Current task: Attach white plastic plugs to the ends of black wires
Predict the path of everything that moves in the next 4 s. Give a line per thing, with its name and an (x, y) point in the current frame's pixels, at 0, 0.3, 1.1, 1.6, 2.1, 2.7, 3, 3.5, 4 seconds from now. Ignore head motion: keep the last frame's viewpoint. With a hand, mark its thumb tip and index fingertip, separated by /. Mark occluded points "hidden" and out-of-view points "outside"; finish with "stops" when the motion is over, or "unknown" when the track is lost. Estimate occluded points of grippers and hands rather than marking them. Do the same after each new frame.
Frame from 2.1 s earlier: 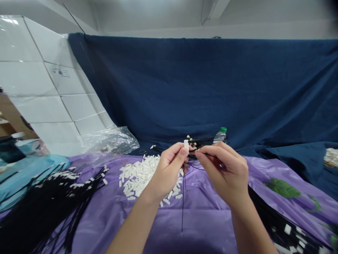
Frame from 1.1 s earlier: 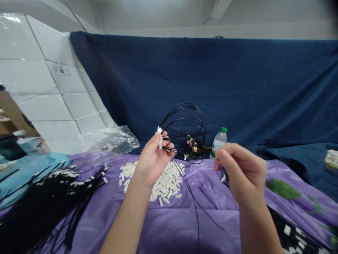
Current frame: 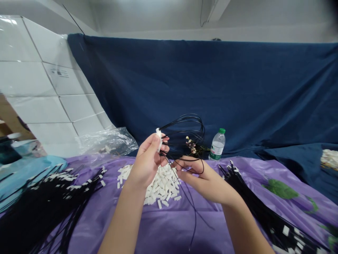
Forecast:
small bundle of black wires with white plugs: (183, 141) (181, 146) (175, 196) (169, 197) (179, 204) (188, 207) (188, 209) (188, 213) (189, 218)
left hand: (162, 136)/(164, 137) (163, 141)/(165, 141) (161, 193)/(162, 193) (155, 191)/(157, 193) (165, 198)/(166, 199) (173, 208)/(177, 206) (174, 210)/(178, 208) (176, 211)/(181, 215) (176, 211)/(181, 214)
right hand: (179, 173)/(178, 178) (173, 186)/(175, 187) (185, 231)/(179, 224) (220, 221)/(212, 220) (203, 244)/(198, 234) (188, 218)/(189, 223) (189, 219)/(188, 223) (189, 220)/(187, 222) (187, 221)/(183, 219)

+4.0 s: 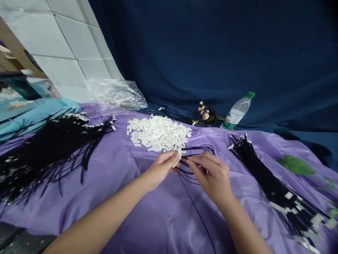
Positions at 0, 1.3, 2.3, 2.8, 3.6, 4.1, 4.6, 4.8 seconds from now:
small bundle of black wires with white plugs: (193, 161) (173, 140) (192, 153) (191, 155) (192, 159) stops
left hand: (181, 154)/(184, 158) (158, 135)/(162, 137) (178, 150)/(180, 154) (178, 150)/(181, 155) (181, 154)/(183, 158) stops
right hand: (191, 163)/(187, 160) (177, 175)/(173, 173) (194, 157)/(194, 163) (193, 157)/(193, 164) (187, 160)/(186, 164) (187, 159)/(184, 162) stops

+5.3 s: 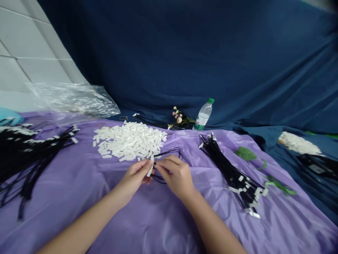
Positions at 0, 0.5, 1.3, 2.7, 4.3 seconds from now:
left hand: (154, 161)/(154, 168) (154, 162)/(155, 170) (145, 155)/(148, 155) (139, 153)/(141, 157) (42, 141)/outside
right hand: (157, 166)/(154, 165) (156, 166)/(154, 169) (167, 155)/(175, 143) (180, 155)/(188, 159) (219, 144)/(223, 140)

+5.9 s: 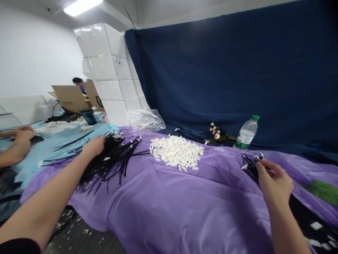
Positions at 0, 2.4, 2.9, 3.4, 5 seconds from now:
thick bunch of black wires: hidden hidden (124, 159) (124, 161) (116, 157)
left hand: (110, 139)/(107, 139) (67, 91)/(63, 82) (143, 154)/(142, 147) (138, 154)/(140, 154) (128, 152)/(124, 152)

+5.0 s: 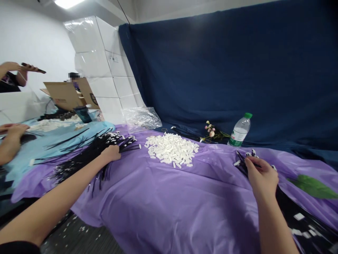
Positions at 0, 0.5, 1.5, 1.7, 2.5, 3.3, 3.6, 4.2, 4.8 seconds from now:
thick bunch of black wires: (110, 156) (90, 139) (55, 129) (41, 123) (114, 151) (122, 153) stops
thin bunch of black wires with white plugs: hidden hidden hidden hidden hidden (112, 144) (130, 136) (207, 173) (217, 181)
left hand: (123, 151)/(119, 151) (103, 134)/(98, 134) (72, 110)/(67, 120) (60, 109)/(56, 118) (130, 146)/(122, 141) (121, 131)/(122, 128) (138, 115)/(137, 114) (192, 144)/(189, 144) (199, 170)/(200, 169)

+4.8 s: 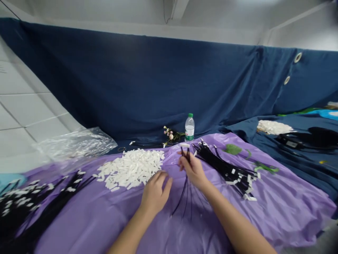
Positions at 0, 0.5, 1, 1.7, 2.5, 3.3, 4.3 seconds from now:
thin bunch of black wires with white plugs: (187, 180) (178, 169) (177, 176) (177, 175) (180, 179) stops
left hand: (170, 179)/(171, 177) (155, 171)/(157, 170) (158, 172)/(156, 180) (154, 171)/(158, 174) (158, 178)/(162, 173) (153, 167)/(156, 171) (154, 171)/(158, 174)
right hand: (181, 159)/(176, 155) (163, 170)/(164, 168) (163, 176)/(164, 175) (169, 169)/(169, 168) (166, 170)/(168, 172) (162, 181)/(159, 183) (161, 181)/(160, 183)

